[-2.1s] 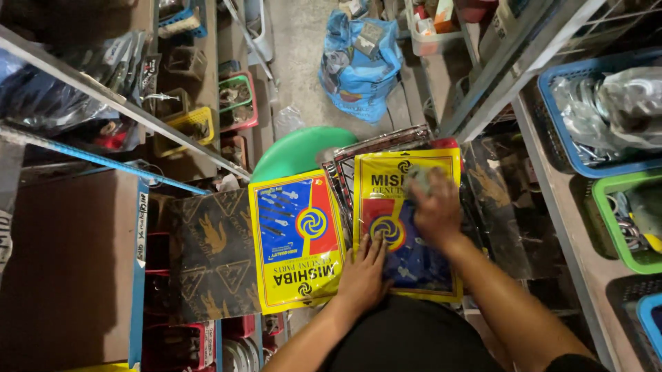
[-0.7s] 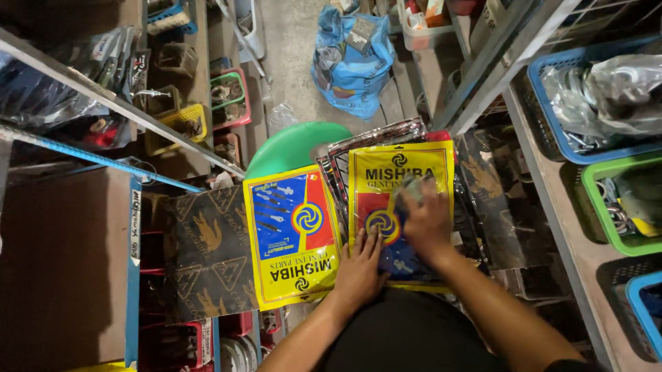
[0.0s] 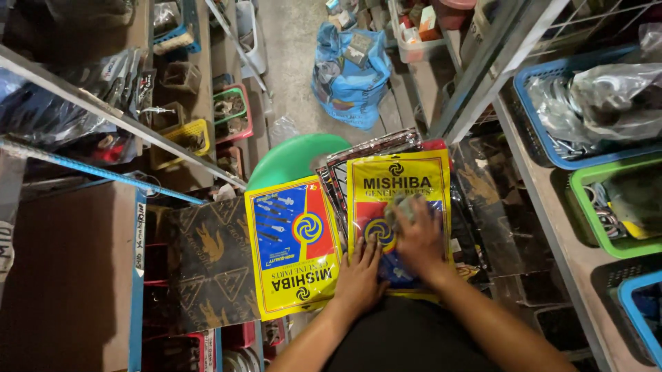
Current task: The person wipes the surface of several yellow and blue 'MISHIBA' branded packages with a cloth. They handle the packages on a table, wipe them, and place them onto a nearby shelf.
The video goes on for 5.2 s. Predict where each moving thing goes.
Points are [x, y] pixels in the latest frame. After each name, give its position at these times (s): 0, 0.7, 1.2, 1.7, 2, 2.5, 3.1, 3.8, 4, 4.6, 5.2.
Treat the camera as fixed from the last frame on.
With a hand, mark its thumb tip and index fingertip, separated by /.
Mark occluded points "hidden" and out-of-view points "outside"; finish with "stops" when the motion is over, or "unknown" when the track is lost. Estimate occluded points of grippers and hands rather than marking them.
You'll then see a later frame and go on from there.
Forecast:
grey-green wiping cloth: [403, 210] [426, 198] [424, 197] [427, 197] [428, 198] [429, 198] [426, 199] [398, 223] [414, 203] [393, 229] [385, 235]
left hand: [387, 282]/[378, 242] [391, 284]/[384, 242] [392, 280]/[382, 240] [392, 279]/[383, 239] [394, 279]/[385, 239] [394, 278]/[385, 238] [394, 279]/[384, 239] [394, 282]/[387, 242] [393, 284]/[385, 242] [391, 271]/[389, 250] [378, 270]/[382, 251]
right hand: [395, 229]/[394, 204] [424, 222]/[420, 193] [424, 222]/[423, 194] [424, 220]/[424, 194] [425, 220]/[426, 195] [425, 221]/[426, 194] [423, 221]/[424, 195] [402, 246]/[395, 221] [411, 223]/[412, 199] [398, 248]/[391, 223] [392, 261]/[382, 236]

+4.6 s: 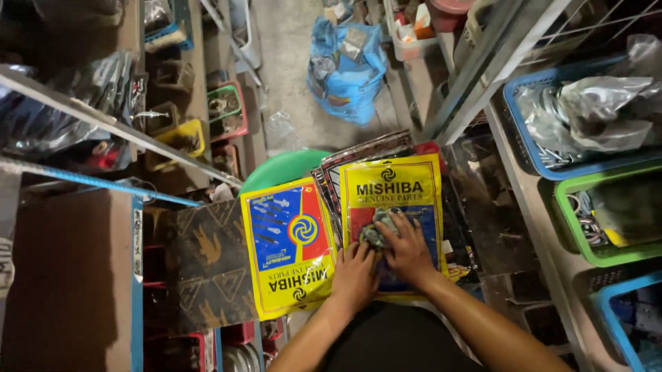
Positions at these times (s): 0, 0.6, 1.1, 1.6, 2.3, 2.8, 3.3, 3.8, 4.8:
grey-green wiping cloth: [381, 228] [374, 235] [397, 220] [394, 225] [398, 220] [400, 220] [401, 220] [399, 216] [397, 213]
left hand: [379, 270]/[377, 250] [368, 270]/[371, 251] [383, 269]/[376, 241] [378, 264]/[374, 244] [387, 270]/[377, 242] [388, 272]/[376, 240] [390, 272]/[377, 241] [389, 268]/[379, 244] [371, 253]/[371, 237]
right hand: [386, 247]/[378, 222] [381, 260]/[370, 235] [400, 243]/[392, 218] [405, 249]/[390, 223] [402, 243]/[392, 220] [404, 242]/[393, 218] [405, 242]/[394, 218] [402, 237]/[393, 215] [401, 230]/[390, 208]

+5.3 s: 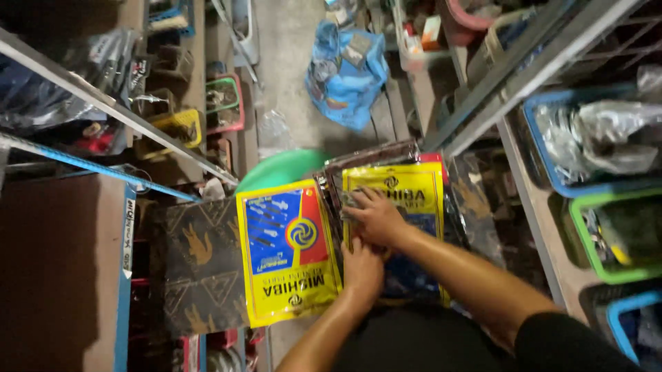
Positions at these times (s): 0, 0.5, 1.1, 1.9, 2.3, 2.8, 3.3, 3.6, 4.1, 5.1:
grey-green wiping cloth: [355, 203] [396, 236] [364, 192] [410, 245] [397, 189] [366, 215] [399, 248] [404, 256] [393, 200] [368, 222]
yellow and blue MISHIBA package: [395, 231] [386, 228] [386, 230] [389, 220] [398, 233] [394, 233] [390, 231] [384, 238] [400, 252] [397, 249]
left hand: [377, 258]/[375, 249] [374, 253]/[365, 228] [368, 253]/[365, 240] [374, 252]/[369, 221] [381, 274]/[363, 242] [378, 276]/[359, 251] [366, 253]/[339, 222] [359, 253]/[352, 244] [368, 270]/[360, 256] [372, 271]/[364, 267]
right hand: [359, 225]/[343, 209] [393, 256]/[384, 235] [360, 215]/[349, 200] [411, 270]/[401, 243] [402, 205]/[401, 176] [371, 227]/[356, 207] [404, 269]/[398, 239] [408, 277]/[403, 245] [394, 214]/[393, 185] [367, 233]/[361, 215]

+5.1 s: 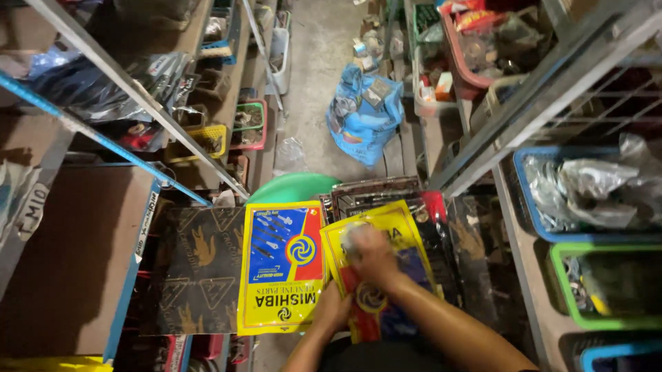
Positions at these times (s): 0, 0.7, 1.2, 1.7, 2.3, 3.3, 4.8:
grey-green wiping cloth: [352, 241] [342, 289] [359, 271] [407, 240] [396, 308] stops
yellow and blue MISHIBA package: [381, 275] [371, 252] [369, 252] [350, 271] [259, 341] outside outside
left hand: [352, 291]/[346, 286] [328, 246]/[331, 256] [327, 245]/[329, 247] [316, 281]/[316, 265] outside/[253, 371] outside outside
right hand: [354, 253]/[350, 235] [343, 316]/[336, 282] [352, 293]/[350, 268] [403, 256]/[408, 237] [317, 337]/[313, 326] outside outside

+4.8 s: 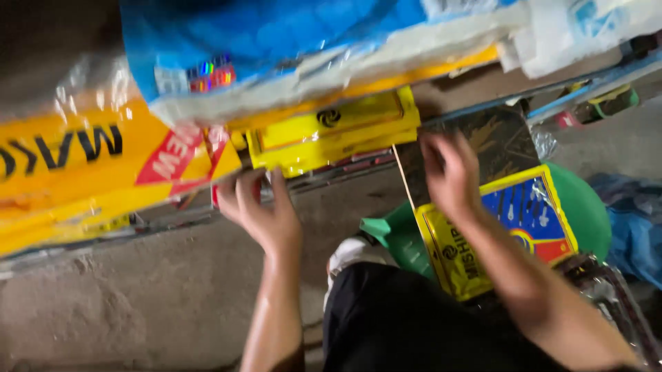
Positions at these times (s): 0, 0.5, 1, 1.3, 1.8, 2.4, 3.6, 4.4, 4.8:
yellow and blue MISHIBA package: [499, 231] [529, 228] [517, 227] [555, 244] outside outside outside outside outside
left hand: [280, 169]/[262, 175] [508, 236]/[502, 214] [502, 209]/[492, 193] [554, 203]/[542, 206] outside [636, 327]/[652, 305] [645, 318]/[628, 315] [638, 299]/[635, 287] [641, 235]/[621, 244]
right hand: [426, 146]/[422, 140] [561, 309]/[568, 302] outside outside outside outside outside outside [647, 328]/outside

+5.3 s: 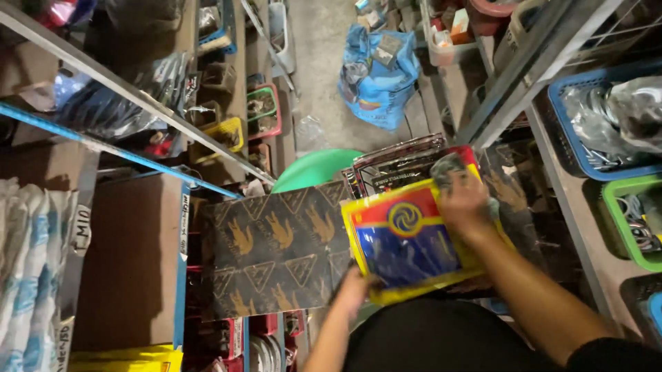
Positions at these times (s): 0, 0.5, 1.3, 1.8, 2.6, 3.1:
grey-green wiping cloth: [448, 172] [401, 201] [447, 183] [391, 220] [393, 242] [408, 184]
yellow and blue MISHIBA package: [422, 239] [434, 241] [417, 240] [415, 226] [444, 228] [437, 247]
left hand: [375, 280]/[380, 276] [385, 276]/[389, 274] [375, 271]/[378, 274] [384, 273]/[389, 278] [398, 273]/[396, 266] [390, 282]/[394, 276]
right hand: [445, 189]/[452, 171] [405, 211]/[389, 197] [455, 208]/[447, 186] [396, 249]/[386, 227] [405, 261]/[396, 254] [410, 206]/[410, 207]

